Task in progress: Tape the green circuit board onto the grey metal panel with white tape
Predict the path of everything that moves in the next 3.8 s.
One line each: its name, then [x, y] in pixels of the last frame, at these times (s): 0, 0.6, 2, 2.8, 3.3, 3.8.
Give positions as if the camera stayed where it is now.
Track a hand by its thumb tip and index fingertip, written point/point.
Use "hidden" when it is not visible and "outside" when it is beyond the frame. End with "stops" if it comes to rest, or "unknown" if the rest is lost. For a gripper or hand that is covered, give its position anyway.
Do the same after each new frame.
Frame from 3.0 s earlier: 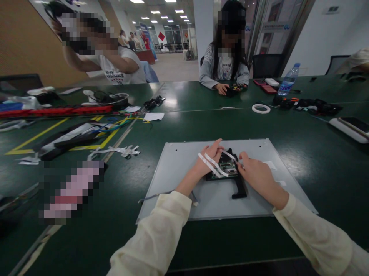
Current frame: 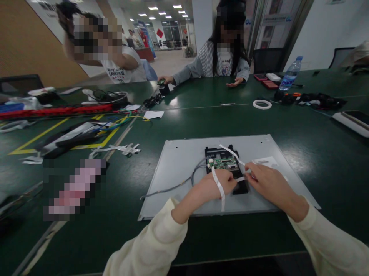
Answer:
white tape strip: [240, 179] [242, 180] [229, 190] stops
white tape strip: [220, 189] [228, 196] [226, 193] [197, 166] [195, 163] [205, 155]
left hand: [235, 181]/[230, 192] [235, 182]/[231, 186] [231, 186]/[226, 187] [216, 144]/[211, 157] [202, 145]/[199, 153] [206, 148]/[206, 148]
right hand: [248, 176]/[247, 173] [250, 175]/[248, 172] [258, 174]/[255, 170] [218, 176]/[213, 172] [206, 172]/[206, 173] [212, 165]/[209, 162]

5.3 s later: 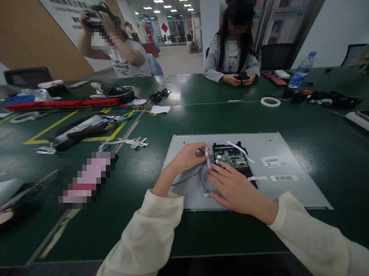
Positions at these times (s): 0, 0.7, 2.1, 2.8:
grey metal panel: [235, 170] [235, 170] [300, 159] [335, 156]
green circuit board on black bracket: [232, 160] [232, 160] [287, 144] [331, 145]
white tape strip: [241, 150] [241, 150] [300, 138] hidden
white tape strip: [257, 178] [257, 178] [292, 160] [347, 157]
white tape strip: [208, 158] [208, 161] [262, 135] hidden
left hand: [207, 157]/[210, 155] [207, 150]/[208, 142] [191, 139]/[190, 131] [195, 143]/[195, 138]
right hand: [210, 196]/[206, 177] [212, 195]/[207, 182] [247, 145]/[253, 133] [285, 133]/[296, 125]

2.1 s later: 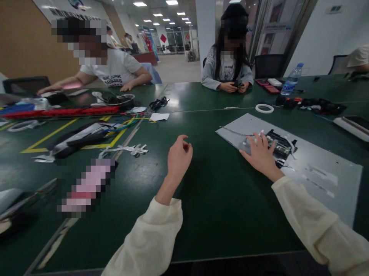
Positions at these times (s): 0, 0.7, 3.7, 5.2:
grey metal panel: [291, 163] [324, 159] [335, 157] [335, 157]
green circuit board on black bracket: [279, 149] [320, 149] [332, 121] [224, 166]
white tape strip: [289, 143] hidden hidden [320, 155]
white tape strip: [285, 164] [335, 160] hidden [347, 153]
white tape strip: [257, 140] hidden [314, 103] [200, 164]
left hand: [190, 145]/[189, 138] [194, 150]/[194, 145] [198, 155]/[200, 157] [209, 160]/[210, 154]
right hand: [243, 150]/[248, 139] [278, 138]/[288, 130] [342, 131]/[344, 123] [238, 162]/[230, 153]

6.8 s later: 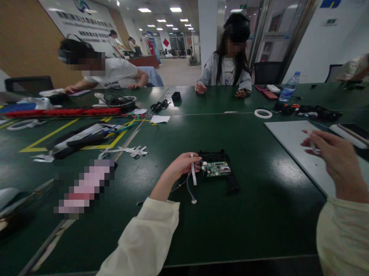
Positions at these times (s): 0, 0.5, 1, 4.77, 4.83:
white tape strip: [315, 146] [177, 161] [186, 165] [180, 162] [181, 162]
right hand: [306, 137]/[303, 134] [182, 163]/[183, 144] [213, 155]/[216, 141] [330, 150]/[327, 146] [328, 149]/[325, 145]

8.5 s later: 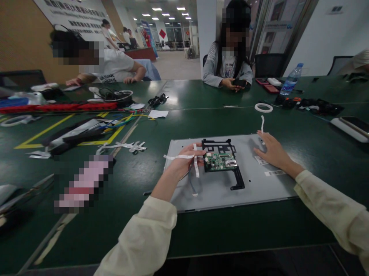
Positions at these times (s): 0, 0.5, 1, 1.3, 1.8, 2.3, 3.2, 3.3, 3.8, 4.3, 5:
white tape strip: [178, 157] [193, 164] [197, 175] [199, 174] [200, 176] [196, 170] [165, 180] [149, 189] [157, 226] [161, 213] [218, 140]
white tape strip: [262, 123] [260, 124] [259, 125] [259, 125] [259, 125] [246, 134] [236, 152] [239, 147] [241, 145] [242, 142] [242, 141]
white tape strip: [195, 161] [202, 170] hidden hidden hidden hidden [207, 162] stops
left hand: [206, 153]/[206, 145] [210, 155]/[207, 149] [220, 175]/[221, 148] [221, 175]/[220, 149] [222, 175]/[221, 148] [219, 158]/[218, 141] [200, 155]/[199, 153] [188, 164]/[188, 159] [185, 213]/[180, 171] [191, 199]/[187, 163] [238, 132]/[234, 133]
right hand: [256, 150]/[258, 132] [254, 150]/[255, 132] [254, 149]/[254, 133] [254, 149]/[254, 133] [255, 148]/[254, 133] [257, 150]/[249, 141] [247, 160]/[240, 159] [249, 155]/[242, 154] [249, 152]/[244, 151] [251, 149]/[246, 148] [251, 148]/[245, 148]

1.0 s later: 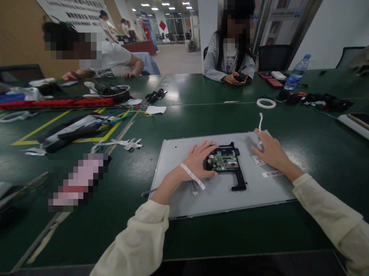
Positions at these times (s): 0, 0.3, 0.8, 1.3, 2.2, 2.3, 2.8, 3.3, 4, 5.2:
white tape strip: [193, 176] [195, 175] [196, 176] [191, 171] [156, 183] [138, 192] [149, 229] [153, 216] [215, 138] [216, 142]
white tape strip: [260, 122] [260, 123] [260, 122] [246, 132] [234, 151] [237, 147] [240, 145] [241, 141] [241, 140] [232, 147]
left hand: [217, 175]/[219, 147] [218, 176]/[218, 147] [219, 175]/[218, 147] [216, 158]/[215, 140] [193, 156]/[194, 153] [181, 166]/[182, 159] [180, 215]/[175, 172] [186, 202]/[182, 163] [236, 130]/[233, 131] [223, 137]/[225, 138]
right hand: [254, 148]/[255, 131] [254, 148]/[254, 131] [255, 146]/[255, 131] [257, 150]/[248, 140] [246, 161]/[238, 159] [247, 156]/[241, 154] [248, 152]/[243, 151] [250, 149]/[245, 147] [250, 148]/[244, 147] [239, 164]/[232, 159]

